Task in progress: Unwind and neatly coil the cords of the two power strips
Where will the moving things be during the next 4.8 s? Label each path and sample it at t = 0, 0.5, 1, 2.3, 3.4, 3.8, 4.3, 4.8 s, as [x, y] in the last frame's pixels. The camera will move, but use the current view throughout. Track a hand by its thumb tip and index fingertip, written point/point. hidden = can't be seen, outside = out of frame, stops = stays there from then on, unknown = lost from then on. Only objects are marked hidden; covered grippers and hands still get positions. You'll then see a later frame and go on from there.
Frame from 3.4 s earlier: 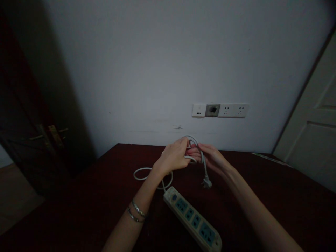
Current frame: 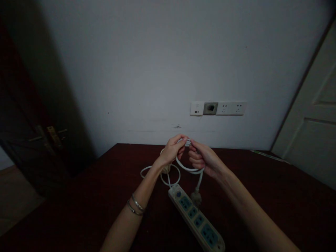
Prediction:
left hand: [188, 139]/[190, 142] [178, 162]/[174, 166] [163, 147]/[160, 149] [146, 140]/[146, 143] [167, 172]/[165, 173] [184, 170]/[186, 163] [185, 172]/[185, 170] [204, 183]/[197, 180]
right hand: [190, 139]/[194, 150] [205, 131]/[209, 143] [216, 130]/[221, 138] [247, 128]/[255, 133] [212, 128]/[212, 137] [221, 124]/[222, 135] [237, 127]/[236, 131] [204, 134]/[205, 139]

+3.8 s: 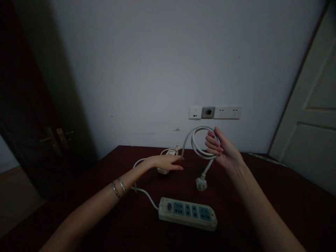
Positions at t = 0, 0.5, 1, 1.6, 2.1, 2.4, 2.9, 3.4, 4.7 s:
left hand: [181, 169]/[183, 164] [183, 172]/[183, 170] [198, 181]/[193, 178] [164, 145]/[164, 146] [178, 175]/[180, 178] [189, 169]/[184, 172] [176, 140]/[177, 149] [183, 153]/[185, 140] [184, 146]/[177, 155]
right hand: [213, 127]/[214, 136] [230, 130]/[229, 134] [200, 137]/[201, 141] [208, 133]/[205, 138] [197, 138]/[194, 142] [184, 149]/[183, 155] [181, 151]/[178, 164] [185, 150]/[187, 159] [188, 139]/[193, 149]

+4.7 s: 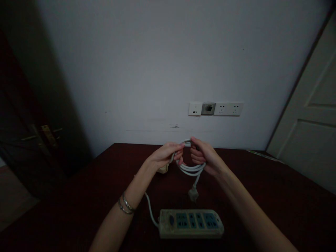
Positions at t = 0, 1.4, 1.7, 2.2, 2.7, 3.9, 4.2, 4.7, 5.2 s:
white power strip with blue sockets and gray cord: [191, 223] [197, 230] [193, 236] [190, 238] [186, 237] stops
left hand: [186, 145]/[178, 155] [176, 154]/[175, 156] [178, 159]/[178, 160] [180, 139]/[182, 146] [189, 152]/[189, 147] [165, 128]/[167, 144] [173, 131]/[176, 145] [176, 133]/[177, 148] [183, 141]/[183, 136]
right hand: [190, 137]/[196, 149] [198, 133]/[203, 148] [196, 135]/[201, 148] [198, 134]/[199, 149] [201, 131]/[205, 148] [188, 140]/[182, 144] [196, 134]/[192, 148] [192, 137]/[194, 152] [193, 137]/[189, 147]

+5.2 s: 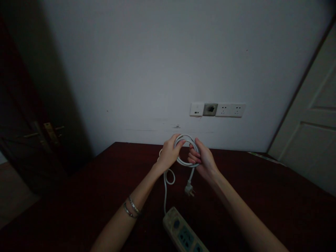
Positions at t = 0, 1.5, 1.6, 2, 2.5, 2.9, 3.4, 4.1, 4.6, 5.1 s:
white power strip with blue sockets and gray cord: [186, 236] [186, 234] [186, 234] [180, 232] [168, 233] [166, 227] [152, 215] [147, 220] [144, 223] [145, 226]
left hand: [185, 141]/[184, 137] [184, 161]/[181, 164] [183, 156]/[181, 160] [172, 146]/[175, 142] [178, 142]/[179, 143] [168, 131]/[169, 134] [168, 126]/[167, 127] [183, 158]/[185, 160] [182, 155]/[181, 155] [198, 159]/[200, 152]
right hand: [195, 138]/[191, 147] [224, 132]/[227, 135] [227, 133]/[230, 136] [223, 138]/[226, 141] [225, 139]/[226, 141] [220, 136]/[225, 137] [220, 109]/[222, 110] [207, 119]/[206, 119] [203, 129]/[203, 131] [203, 130]/[204, 133]

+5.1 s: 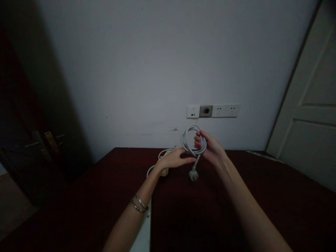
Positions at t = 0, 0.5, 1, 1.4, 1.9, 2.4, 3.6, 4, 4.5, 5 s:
white power strip with blue sockets and gray cord: [145, 229] [145, 229] [143, 223] [140, 225] [140, 223] [139, 224] [143, 230] [143, 232] [138, 226] [142, 223]
left hand: [195, 159]/[197, 153] [189, 148]/[191, 146] [171, 138]/[174, 141] [179, 149]/[179, 153] [177, 139]/[179, 142] [181, 144]/[178, 149] [182, 161]/[187, 149] [178, 162]/[186, 158] [177, 162]/[183, 156] [181, 156]/[181, 141]
right hand: [199, 131]/[199, 134] [199, 128]/[200, 134] [201, 128]/[199, 136] [195, 131]/[196, 133] [191, 135]/[191, 141] [188, 140]/[187, 149] [213, 129]/[217, 135] [192, 134]/[194, 136] [179, 150]/[180, 151] [180, 152]/[181, 151]

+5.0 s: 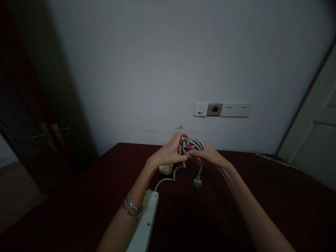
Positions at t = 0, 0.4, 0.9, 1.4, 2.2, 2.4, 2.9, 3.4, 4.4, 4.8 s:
white power strip with blue sockets and gray cord: [145, 224] [152, 227] [168, 230] [144, 214] [148, 215] [146, 214] [155, 223] [155, 225] [149, 224] [150, 224]
left hand: [188, 157]/[189, 140] [194, 164]/[191, 140] [216, 180]/[217, 180] [180, 137]/[184, 140] [179, 141]/[181, 144] [172, 141]/[173, 144] [182, 154]/[183, 153] [193, 159]/[193, 155] [181, 145]/[176, 129] [183, 147]/[185, 137]
right hand: [188, 152]/[187, 151] [199, 137]/[200, 137] [224, 125]/[225, 135] [217, 131]/[219, 139] [205, 141]/[199, 163] [201, 146]/[195, 157] [205, 131]/[201, 142] [191, 149]/[198, 159] [188, 141]/[192, 145] [185, 153]/[186, 149]

